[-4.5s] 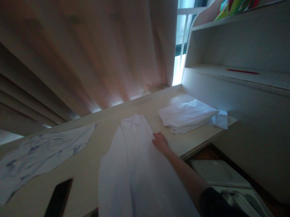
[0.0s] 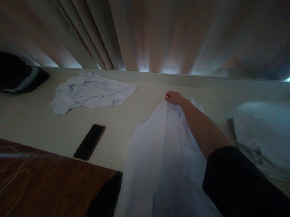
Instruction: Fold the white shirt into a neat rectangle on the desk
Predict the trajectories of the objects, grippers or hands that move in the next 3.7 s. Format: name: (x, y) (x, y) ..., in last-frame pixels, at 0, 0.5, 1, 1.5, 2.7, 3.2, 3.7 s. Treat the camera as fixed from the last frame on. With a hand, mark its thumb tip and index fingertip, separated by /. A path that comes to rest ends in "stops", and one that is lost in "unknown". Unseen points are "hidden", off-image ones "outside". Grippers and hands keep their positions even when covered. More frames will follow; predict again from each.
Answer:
white collared shirt: (168, 166) (173, 176) (175, 166) (178, 159) stops
black smartphone: (90, 142) (90, 142) (90, 142) (94, 137) hidden (93, 141) (93, 141)
right hand: (166, 98)/(166, 98) (168, 96)/(168, 95) (168, 104)/(167, 97) (175, 118)/(176, 112) stops

